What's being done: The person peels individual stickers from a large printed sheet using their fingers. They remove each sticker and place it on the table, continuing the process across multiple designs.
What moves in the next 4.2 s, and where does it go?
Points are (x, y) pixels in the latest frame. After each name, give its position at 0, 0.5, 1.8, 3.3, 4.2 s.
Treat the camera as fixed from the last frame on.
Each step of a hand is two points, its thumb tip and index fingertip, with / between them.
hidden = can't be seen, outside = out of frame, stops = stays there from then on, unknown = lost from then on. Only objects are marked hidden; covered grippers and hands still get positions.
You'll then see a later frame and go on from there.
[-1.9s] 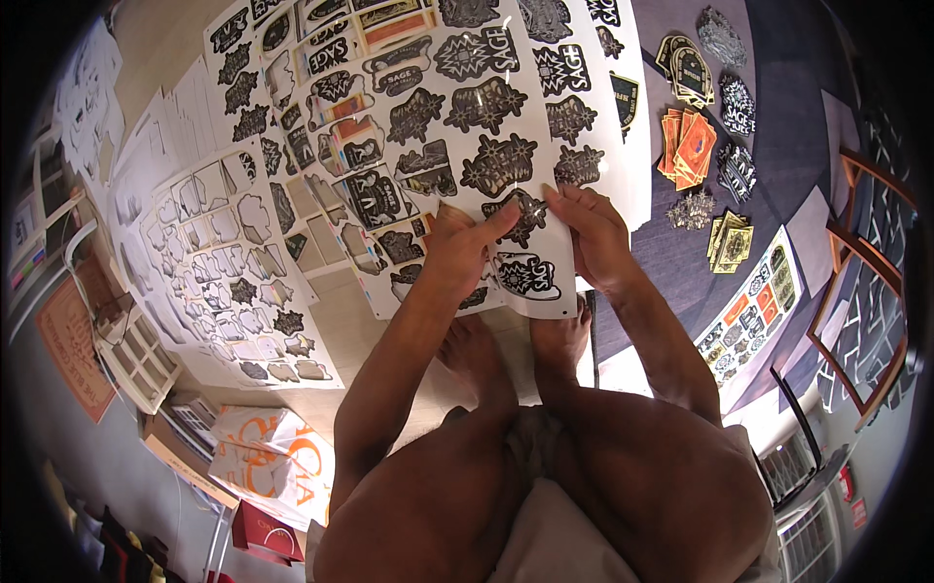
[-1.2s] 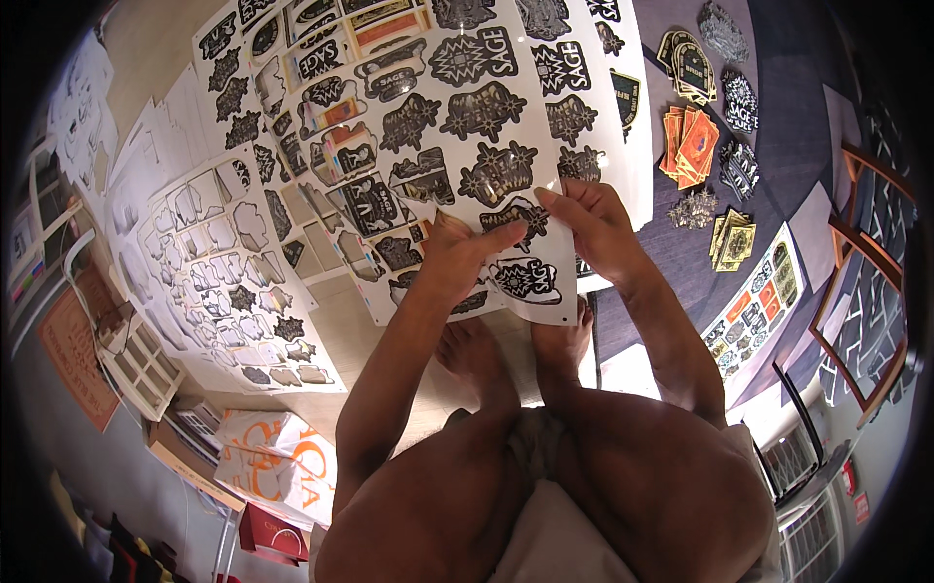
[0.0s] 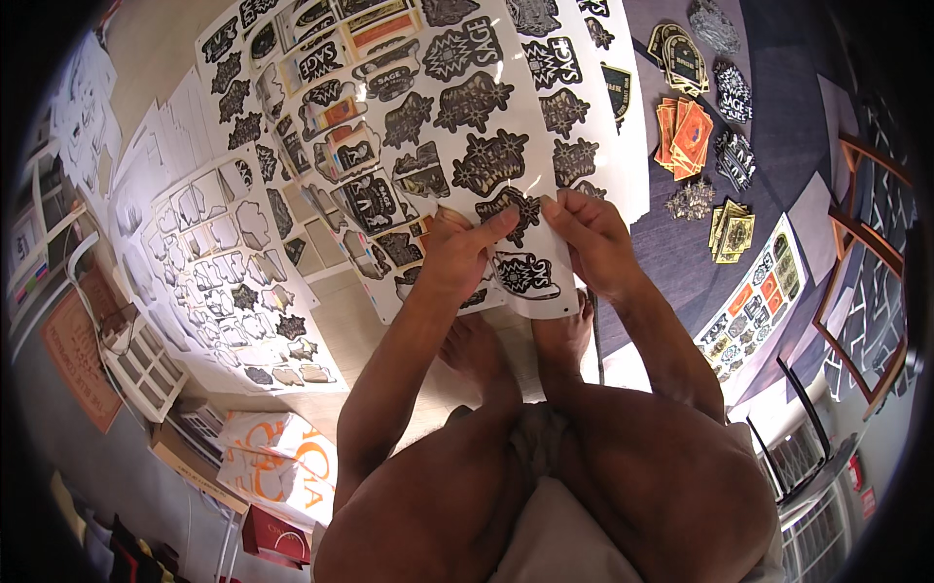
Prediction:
left hand: (507, 209)/(514, 189) (492, 220)/(502, 193) (508, 206)/(518, 201) (500, 220)/(499, 219) (494, 236)/(510, 213)
right hand: (546, 202)/(530, 217) (535, 219)/(534, 241) (543, 232)/(522, 222) (535, 225)/(513, 225) (531, 235)/(520, 237)

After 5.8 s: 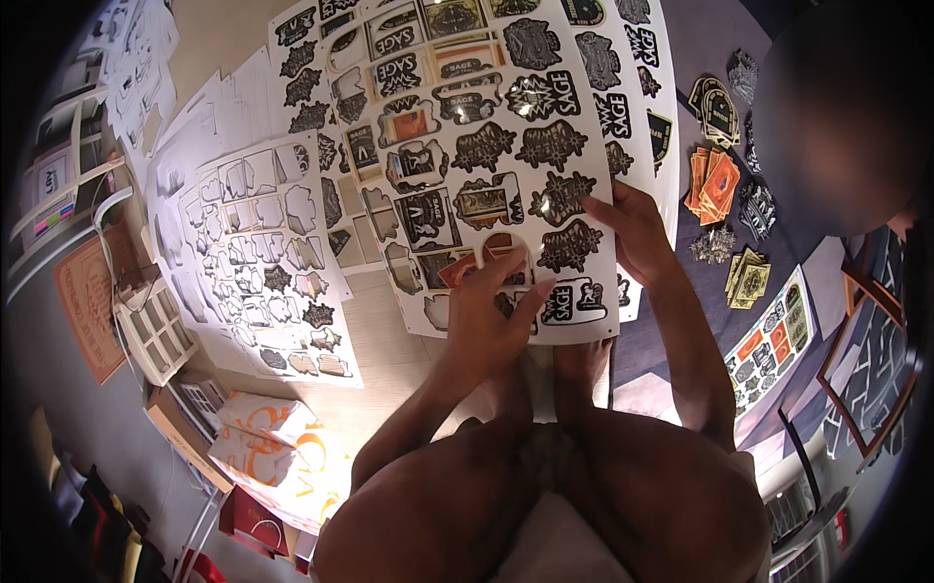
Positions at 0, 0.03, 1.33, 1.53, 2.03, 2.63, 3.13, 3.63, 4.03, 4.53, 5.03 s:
large white die-cut sticker sheet with black designs: (464, 152) (465, 152) (472, 159) (475, 147) (480, 164) (464, 200) (460, 200) (472, 185) (487, 198) (472, 196) (438, 193)
left hand: (542, 277)/(532, 263) (539, 278)/(528, 264) (531, 108)/(504, 119) (530, 109)/(507, 113) (518, 149)/(504, 124) (525, 227)/(502, 178) (514, 248)/(490, 215) (533, 208)/(512, 219) (522, 167)/(515, 193) (488, 188)/(473, 212) (405, 184)/(383, 223)
right hand: (583, 202)/(572, 186) (585, 202)/(573, 184) (564, 106)/(552, 104) (585, 106)/(572, 114) (601, 151)/(583, 155) (622, 194)/(563, 170) (600, 230)/(558, 193) (568, 234)/(559, 198) (561, 228)/(550, 205) (527, 237)/(514, 226) (516, 295)/(518, 274)

